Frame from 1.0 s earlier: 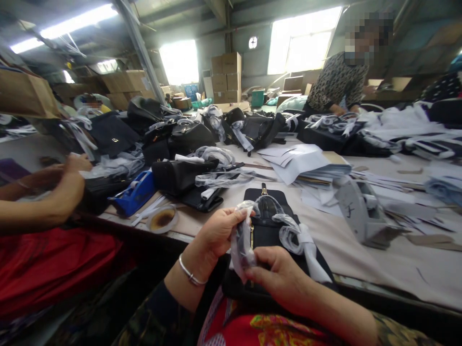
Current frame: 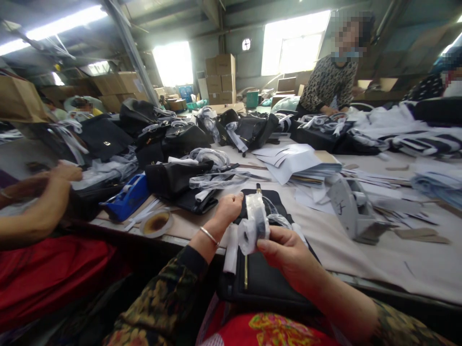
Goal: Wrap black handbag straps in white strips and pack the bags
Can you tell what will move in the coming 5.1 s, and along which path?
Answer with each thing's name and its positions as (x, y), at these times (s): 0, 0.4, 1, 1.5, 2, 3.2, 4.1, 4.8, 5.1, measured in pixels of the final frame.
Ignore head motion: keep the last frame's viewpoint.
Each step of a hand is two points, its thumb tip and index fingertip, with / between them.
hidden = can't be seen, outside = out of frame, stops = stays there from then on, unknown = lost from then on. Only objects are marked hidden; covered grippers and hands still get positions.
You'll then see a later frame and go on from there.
plastic-wrapped handbag strap: (253, 225) (244, 214) (249, 219) (245, 220) (244, 222) (244, 224) (243, 235) (249, 247) (246, 241)
left hand: (248, 194)/(243, 205) (241, 224)/(238, 243) (249, 232)/(249, 243) (247, 224)/(243, 241) (247, 229)/(245, 237) (251, 225)/(246, 236) (234, 231)/(229, 235) (249, 266)/(250, 260) (243, 259)/(246, 254)
right hand: (257, 244)/(251, 249) (245, 236)/(254, 248) (251, 231)/(254, 245) (245, 238)/(254, 249) (246, 225)/(254, 238) (244, 240)/(244, 248) (250, 229)/(258, 234) (250, 232)/(257, 239) (248, 240)/(256, 248)

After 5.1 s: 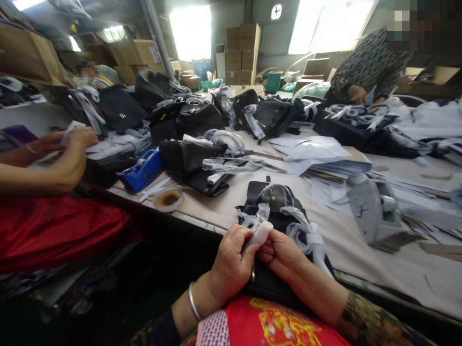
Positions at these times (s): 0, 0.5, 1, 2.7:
left hand: (254, 245)/(257, 241) (254, 240)/(248, 225) (258, 239)/(256, 248) (259, 244)/(256, 247)

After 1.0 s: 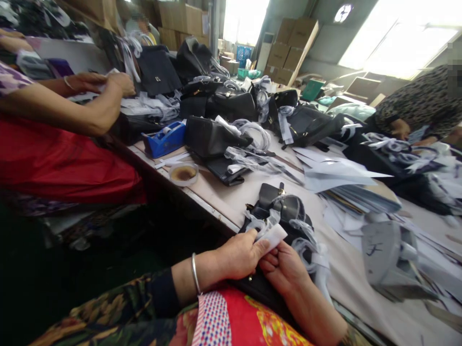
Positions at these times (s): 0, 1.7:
right hand: (266, 234)/(274, 246) (274, 239)/(278, 241)

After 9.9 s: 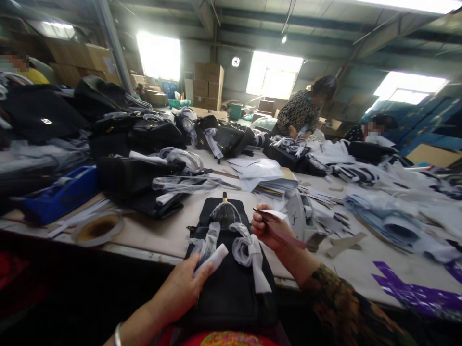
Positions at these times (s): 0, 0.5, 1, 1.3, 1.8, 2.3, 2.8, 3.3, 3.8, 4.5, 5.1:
plastic-wrapped handbag strap: (209, 252) (205, 247) (199, 248) (202, 246) (198, 254) (201, 254) (198, 253) (199, 255) (198, 255) (194, 256) (186, 260)
white and brown paper strip: (280, 225) (252, 258) (230, 272) (230, 280) (218, 293) (211, 294) (202, 296) (203, 298) (205, 295) (209, 292) (205, 296)
left hand: (212, 261)/(208, 268) (208, 254)/(203, 267) (197, 246)/(201, 260) (200, 251)/(201, 265) (201, 264)/(196, 274) (207, 271)/(203, 264) (204, 273)/(204, 265) (205, 276)/(199, 265) (205, 276)/(200, 258) (197, 263)/(201, 260) (197, 265)/(199, 268)
right hand: (257, 212)/(259, 208) (239, 240)/(236, 226) (217, 264)/(219, 267) (213, 263)/(215, 270) (205, 276)/(205, 273) (194, 260)/(198, 260) (195, 260)/(198, 258) (193, 258)/(195, 257) (194, 256)/(196, 255) (202, 251)/(205, 255) (198, 264)/(193, 261)

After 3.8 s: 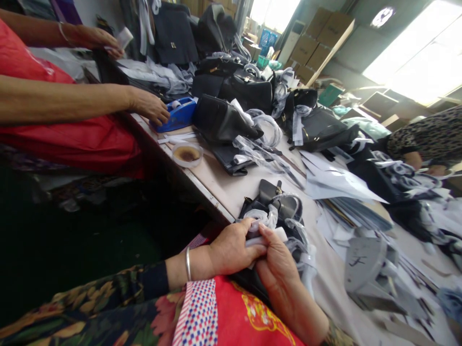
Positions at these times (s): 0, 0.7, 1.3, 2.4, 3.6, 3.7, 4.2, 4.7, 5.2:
plastic-wrapped handbag strap: (263, 227) (257, 225) (249, 223) (257, 221) (254, 215) (253, 215) (256, 219) (247, 229) (249, 225)
white and brown paper strip: (257, 263) (261, 262) (258, 264) (258, 261) (269, 241) (269, 238) (262, 228) (254, 229) (256, 229)
left hand: (267, 250)/(262, 230) (264, 235)/(260, 231) (263, 236)/(256, 237) (259, 230)/(249, 237) (255, 219)/(249, 230) (254, 218)/(248, 230) (262, 228)/(250, 236) (258, 244)/(254, 246) (262, 244)/(256, 245)
right hand: (258, 225)/(258, 225) (272, 228)/(263, 230) (260, 234)/(255, 228) (273, 236)/(269, 235) (254, 234)/(254, 229) (254, 232)/(253, 228) (271, 234)/(259, 236) (255, 239)/(259, 244) (254, 230)/(252, 239)

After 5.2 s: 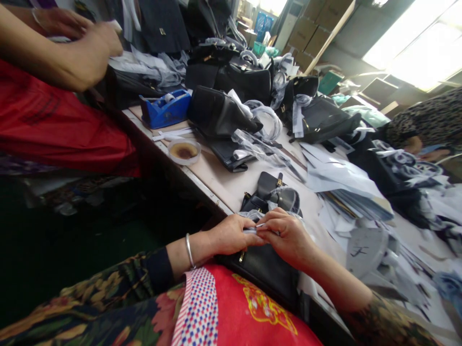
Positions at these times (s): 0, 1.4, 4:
left hand: (266, 241)/(260, 243) (260, 239)/(259, 240) (257, 238)/(253, 235)
right hand: (257, 228)/(256, 237) (259, 229)/(254, 226) unknown

